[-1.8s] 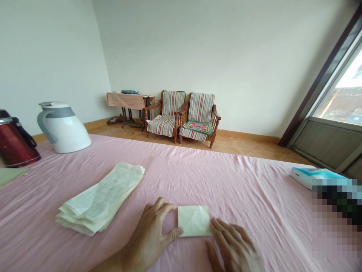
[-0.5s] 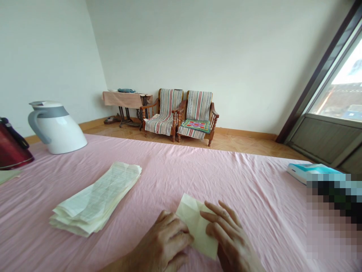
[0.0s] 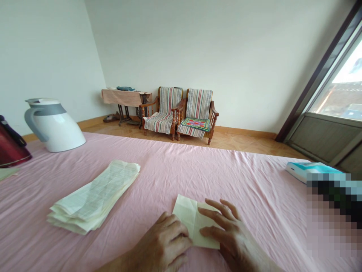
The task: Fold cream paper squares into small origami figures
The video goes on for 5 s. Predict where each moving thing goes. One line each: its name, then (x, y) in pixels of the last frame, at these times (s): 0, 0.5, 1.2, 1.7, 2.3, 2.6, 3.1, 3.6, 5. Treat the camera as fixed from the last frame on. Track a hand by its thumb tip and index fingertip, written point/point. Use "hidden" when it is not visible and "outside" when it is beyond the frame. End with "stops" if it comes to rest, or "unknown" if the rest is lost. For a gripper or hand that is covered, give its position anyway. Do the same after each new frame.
left hand: (187, 257)/(197, 254) (189, 261)/(200, 259) (187, 262)/(199, 261) (190, 257)/(200, 254) (188, 256)/(195, 254) (190, 258)/(196, 257) (187, 258)/(193, 257) (191, 253)/(203, 244) (192, 252)/(202, 245)
right hand: (212, 233)/(203, 239) (203, 225)/(204, 226) (203, 232)/(202, 230) (203, 228)/(208, 231) (205, 221)/(209, 228) (206, 221)/(208, 226) (205, 221)/(207, 226) (205, 220)/(205, 224) (210, 214)/(207, 208)

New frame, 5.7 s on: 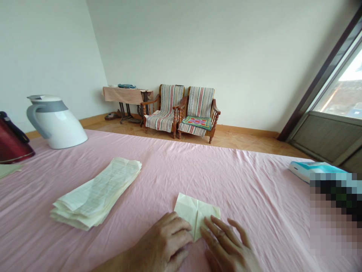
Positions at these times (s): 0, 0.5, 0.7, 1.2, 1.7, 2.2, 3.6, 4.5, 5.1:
right hand: (210, 243)/(201, 230) (207, 249)/(198, 246) (208, 250)/(198, 245) (207, 247)/(197, 245) (207, 247)/(198, 244) (206, 248)/(199, 247) (206, 248)/(197, 243) (210, 215)/(207, 221) (207, 216)/(206, 221)

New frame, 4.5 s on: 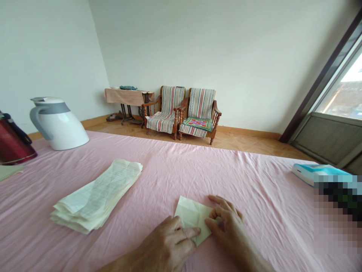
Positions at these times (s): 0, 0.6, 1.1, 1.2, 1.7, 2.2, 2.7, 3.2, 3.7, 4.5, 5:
left hand: (189, 251)/(202, 249) (192, 254)/(200, 248) (192, 254)/(197, 249) (193, 253)/(196, 251) (191, 255)/(201, 247) (191, 256)/(201, 254) (190, 251)/(202, 249) (186, 239)/(191, 240) (187, 232)/(185, 237) (196, 237)/(187, 234) (195, 232)/(190, 225)
right hand: (211, 218)/(208, 224) (209, 220)/(208, 225) (218, 223)/(209, 210) (214, 246)/(202, 232) (209, 266)/(203, 239) (217, 246)/(212, 226) (204, 262)/(200, 238) (212, 254)/(204, 233) (216, 253)/(206, 232) (218, 252)/(205, 245) (220, 249)/(206, 239)

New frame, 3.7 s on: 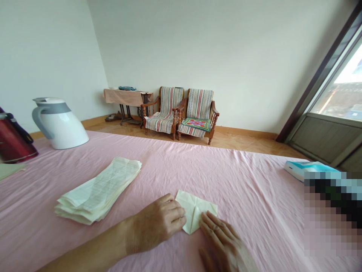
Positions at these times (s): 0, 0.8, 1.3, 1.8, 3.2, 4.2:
left hand: (183, 222)/(181, 227) (192, 227)/(183, 225) (191, 223)/(186, 217) (190, 220)/(186, 217) (190, 218)/(187, 216) (188, 212)/(186, 213)
right hand: (209, 241)/(200, 223) (210, 239)/(199, 234) (213, 236)/(199, 228) (213, 237)/(200, 231) (208, 247)/(196, 236) (205, 242)/(197, 235)

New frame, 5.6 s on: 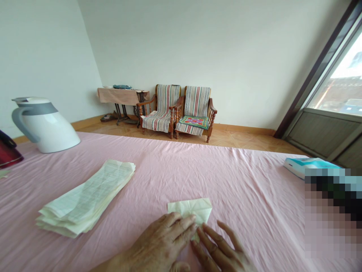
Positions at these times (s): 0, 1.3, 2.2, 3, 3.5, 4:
left hand: outside/(203, 231) outside/(201, 231) outside/(203, 241) outside/(203, 244) (195, 259)/(206, 240) (191, 255)/(208, 237)
right hand: (202, 261)/(194, 244) (192, 263)/(192, 241) (199, 259)/(191, 243) (210, 226)/(201, 213) (208, 218)/(201, 198) (211, 213)/(204, 201)

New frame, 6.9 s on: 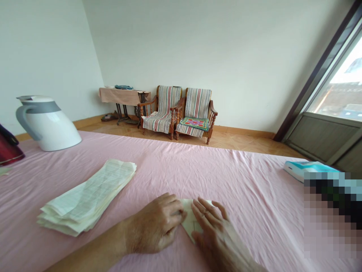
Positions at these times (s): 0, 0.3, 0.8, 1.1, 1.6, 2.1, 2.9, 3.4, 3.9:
small folded cream paper: (191, 217) (189, 216) (193, 216) (193, 216) (189, 215) (193, 216) (197, 208) (198, 219) (195, 214)
left hand: (176, 228)/(185, 225) (174, 228)/(186, 226) (162, 222)/(174, 227) (161, 219)/(167, 227) (177, 212)/(172, 220) (178, 213)/(182, 197) (179, 198)/(179, 203) (179, 207)/(183, 215) (187, 215)/(185, 221)
right hand: (199, 225)/(191, 206) (190, 233)/(190, 209) (199, 232)/(206, 211) (209, 221)/(212, 211) (193, 237)/(192, 214) (211, 220)/(207, 213) (213, 222)/(219, 192) (223, 220)/(208, 204) (207, 222)/(198, 217)

